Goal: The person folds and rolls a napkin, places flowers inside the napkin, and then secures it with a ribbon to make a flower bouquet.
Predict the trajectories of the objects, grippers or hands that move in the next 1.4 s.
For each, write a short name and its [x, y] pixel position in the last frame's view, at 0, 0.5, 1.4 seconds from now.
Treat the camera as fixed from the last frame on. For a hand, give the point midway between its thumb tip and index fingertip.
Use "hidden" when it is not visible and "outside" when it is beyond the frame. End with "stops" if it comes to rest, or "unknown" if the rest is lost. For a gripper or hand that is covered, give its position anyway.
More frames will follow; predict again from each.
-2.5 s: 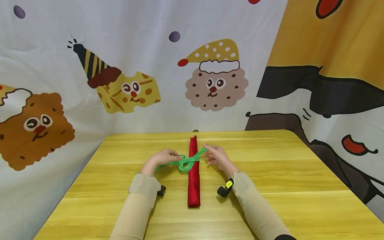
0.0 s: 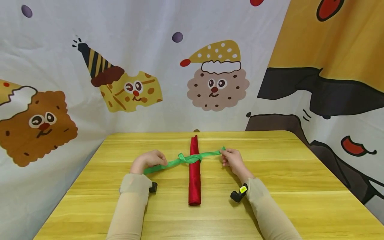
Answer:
left hand: [167, 165] [164, 167] [158, 169]
right hand: [222, 153] [226, 156] [231, 158]

